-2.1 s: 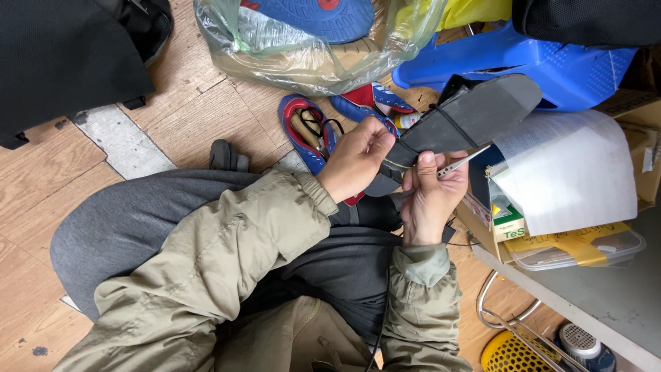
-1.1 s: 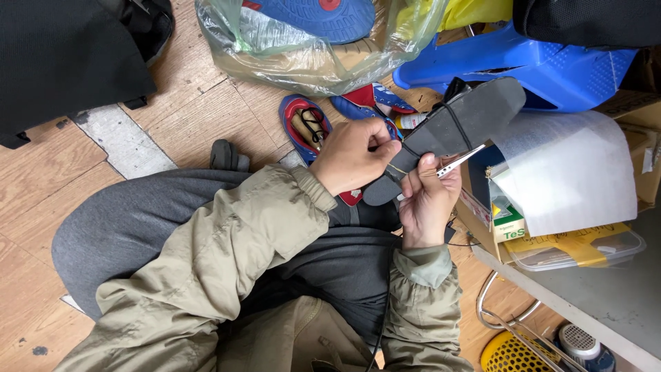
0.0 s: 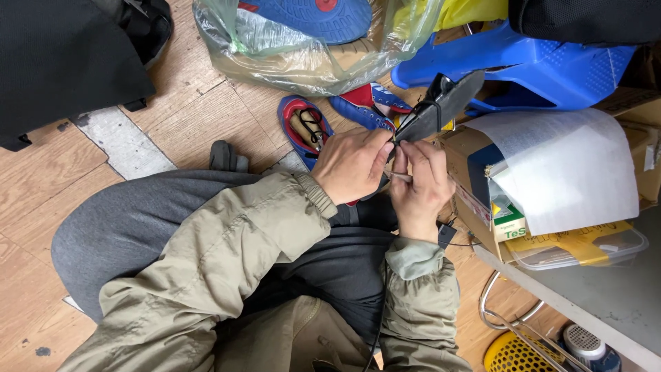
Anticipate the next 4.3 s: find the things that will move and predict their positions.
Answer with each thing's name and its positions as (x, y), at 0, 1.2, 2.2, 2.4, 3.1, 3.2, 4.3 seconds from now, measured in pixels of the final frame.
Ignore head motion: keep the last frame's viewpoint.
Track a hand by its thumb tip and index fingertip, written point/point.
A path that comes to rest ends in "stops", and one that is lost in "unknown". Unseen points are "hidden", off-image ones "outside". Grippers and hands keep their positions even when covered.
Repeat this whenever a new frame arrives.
black heeled sandal: (418, 126) (407, 134) (411, 135) (419, 134) (440, 140) (442, 141) (423, 140)
metal tweezers: (401, 177) (417, 153) (418, 166) (413, 172) (437, 165) (419, 170) (409, 149)
left hand: (388, 144)/(392, 139) (386, 149)/(381, 148) (385, 151)/(393, 135) (383, 148)/(386, 148) (391, 147)/(393, 149) stops
right hand: (402, 146)/(401, 144) (403, 151)/(400, 151) (398, 157)/(397, 155) (393, 163)/(394, 161) (449, 183)/(438, 174) (436, 181)/(431, 178) (415, 163)/(419, 156)

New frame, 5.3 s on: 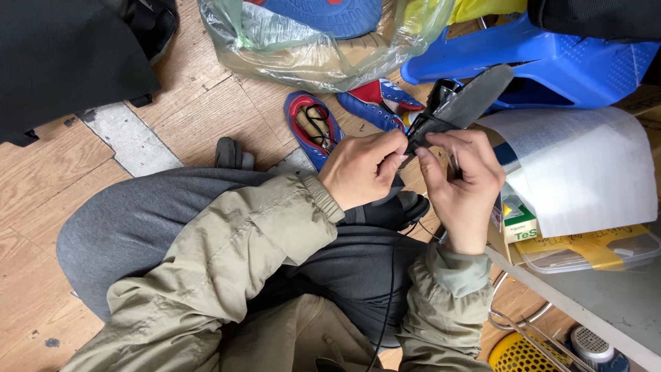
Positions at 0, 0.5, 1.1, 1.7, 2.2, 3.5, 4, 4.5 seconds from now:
black heeled sandal: (436, 124) (423, 131) (416, 156) (419, 172) (420, 170) (419, 162) (409, 126) (402, 102)
metal tweezers: (452, 162) (427, 156) (437, 171) (439, 175) (483, 171) (581, 148) (618, 220) (650, 281)
long black rubber strip: (318, 124) (318, 123) (398, 162) (426, 164) (441, 171) (502, 171) (540, 211) (573, 246)
left hand: (401, 151)/(397, 158) (403, 159)/(402, 128) (397, 183)/(412, 156) (414, 186)/(423, 170) (401, 204)/(420, 167) (394, 191)/(409, 163) (389, 175)/(403, 127) (380, 159)/(383, 109)
right hand: (419, 146)/(426, 135) (419, 148)/(421, 144) (421, 157)/(421, 156) (444, 156)/(435, 149) (465, 165)/(462, 162) (572, 138)/(588, 150) unknown

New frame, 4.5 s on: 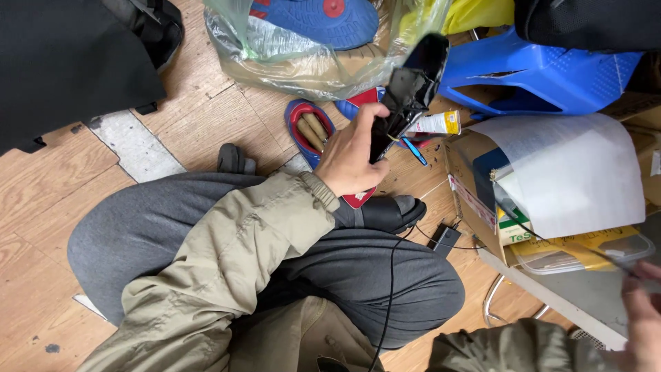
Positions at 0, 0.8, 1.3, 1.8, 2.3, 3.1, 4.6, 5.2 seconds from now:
black heeled sandal: (401, 109) (411, 117) (402, 124) (415, 122) (423, 130) (490, 138) (459, 140) (440, 123)
metal tweezers: (642, 279) (441, 149) (458, 152) (474, 154) (449, 145) (504, 161) (468, 162) (427, 183)
long black rubber strip: (568, 246) (411, 148) (410, 164) (408, 178) (383, 157) hidden (418, 153) (417, 138)
left hand: (380, 162)/(382, 115) (386, 168)/(395, 118) (387, 170)/(396, 124) (410, 172)/(409, 127) (390, 125)/(388, 109) (340, 116)/(369, 87) (417, 151)/(418, 141) (407, 133)/(417, 127)
right hand: (630, 277)/(640, 263) (405, 150)/(412, 140) (390, 160)/(393, 165) (434, 153)/(441, 143) (409, 153)/(418, 158) (449, 151)/(467, 162) (434, 159)/(434, 160) (413, 145)/(425, 138)

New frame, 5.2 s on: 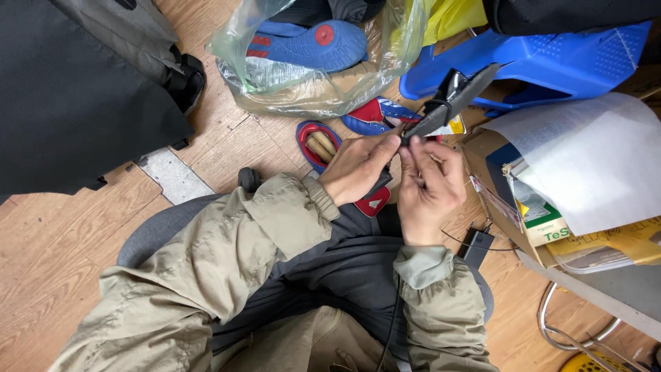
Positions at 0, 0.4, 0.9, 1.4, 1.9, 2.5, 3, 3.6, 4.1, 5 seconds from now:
black heeled sandal: (426, 122) (432, 127) (419, 129) (404, 140) (409, 151) (397, 155) (409, 152) (410, 147) (409, 141) (426, 139)
metal tweezers: (421, 181) (416, 178) (436, 172) (414, 162) (421, 167) (438, 157) (444, 167) (450, 170) (447, 173) (402, 192)
long black rubber strip: (406, 139) (406, 146) (405, 151) (388, 157) (391, 173) (370, 203) (370, 207) (400, 177) (401, 174) (384, 156)
left hand: (393, 136)/(407, 130) (394, 148)/(401, 122) (392, 151)/(393, 150) (379, 153)/(375, 151) (387, 165)/(382, 165) (393, 168)/(385, 176) (387, 175)/(404, 162) (393, 175)/(395, 171) (392, 170)/(388, 170) (377, 148)/(379, 150)
right hand: (404, 146)/(411, 138) (412, 147)/(414, 149) (419, 158)/(419, 157) (394, 166)/(391, 164) (394, 179)/(391, 179) (401, 167)/(399, 169) (406, 175)/(404, 174) (412, 177)/(407, 176) (409, 177)/(407, 175) (398, 180)/(392, 162)

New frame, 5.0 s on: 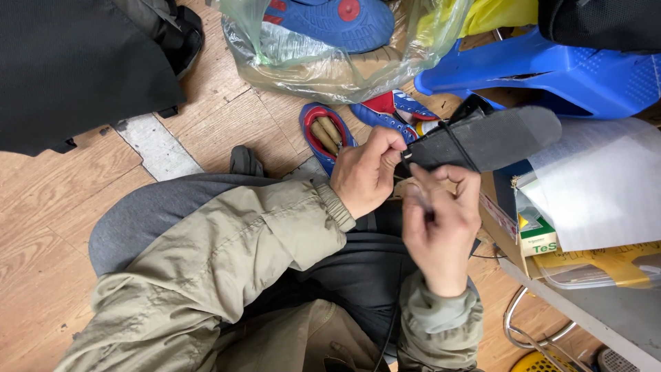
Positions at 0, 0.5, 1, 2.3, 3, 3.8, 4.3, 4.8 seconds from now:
black heeled sandal: (454, 145) (459, 148) (460, 150) (458, 154) (465, 156) (440, 167) (416, 183) (412, 183)
metal tweezers: (421, 198) (429, 173) (423, 171) (430, 164) (441, 169) (426, 182) (427, 177) (410, 179)
long black rubber strip: (405, 157) (409, 158) (410, 160) (418, 161) (402, 156) (331, 134) hidden hidden
left hand: (399, 147)/(400, 150) (401, 148)/(403, 150) (404, 152)/(403, 157) (412, 157)/(416, 156) (417, 157)/(421, 151) (410, 163)/(428, 144) (408, 183)/(409, 171) (399, 183)/(403, 169)
right hand: (418, 186)/(415, 165) (428, 186)/(431, 177) (433, 183)/(428, 182) (441, 177)/(436, 176) (441, 181)/(452, 174) (422, 170)/(415, 165) (442, 178)/(439, 175) (414, 181)/(410, 175)

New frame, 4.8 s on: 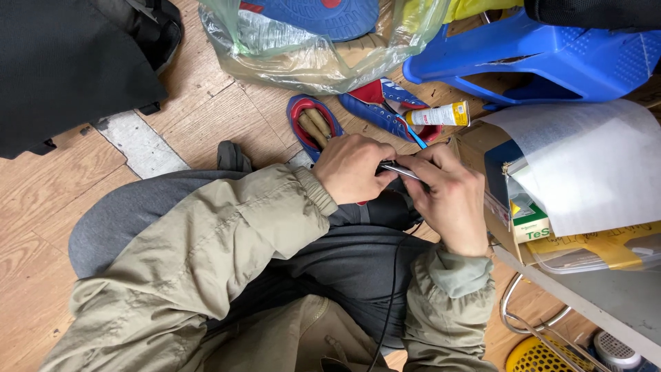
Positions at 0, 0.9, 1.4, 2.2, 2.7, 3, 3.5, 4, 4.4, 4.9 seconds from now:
black heeled sandal: (403, 174) (411, 161) (412, 159) (418, 153) (427, 138) (426, 135) (429, 136) (418, 124) stops
metal tweezers: (401, 169) (422, 152) (432, 151) (444, 157) (450, 166) (430, 167) (473, 176) (498, 150) (428, 158) (460, 161)
long black rubber strip: hidden hidden hidden (418, 145) (429, 170) (424, 170) (439, 172) (447, 128) (432, 149) (417, 156)
left hand: (390, 174)/(394, 160) (396, 166)/(397, 152) (396, 163)/(395, 148) (401, 162)/(402, 147) (402, 153)/(406, 142) (401, 151)/(407, 140) (400, 151)/(408, 138) (384, 134)/(395, 128) (391, 143)/(399, 134) (390, 144)/(398, 135)
right hand: (405, 171)/(400, 165) (431, 158)/(432, 156) (436, 154)/(436, 146) (439, 146)/(436, 145) (447, 149)/(450, 151) (424, 150)/(435, 141) (475, 158)/(478, 159) (488, 172)/(497, 140) (421, 140)/(425, 129) (444, 138)/(443, 138)

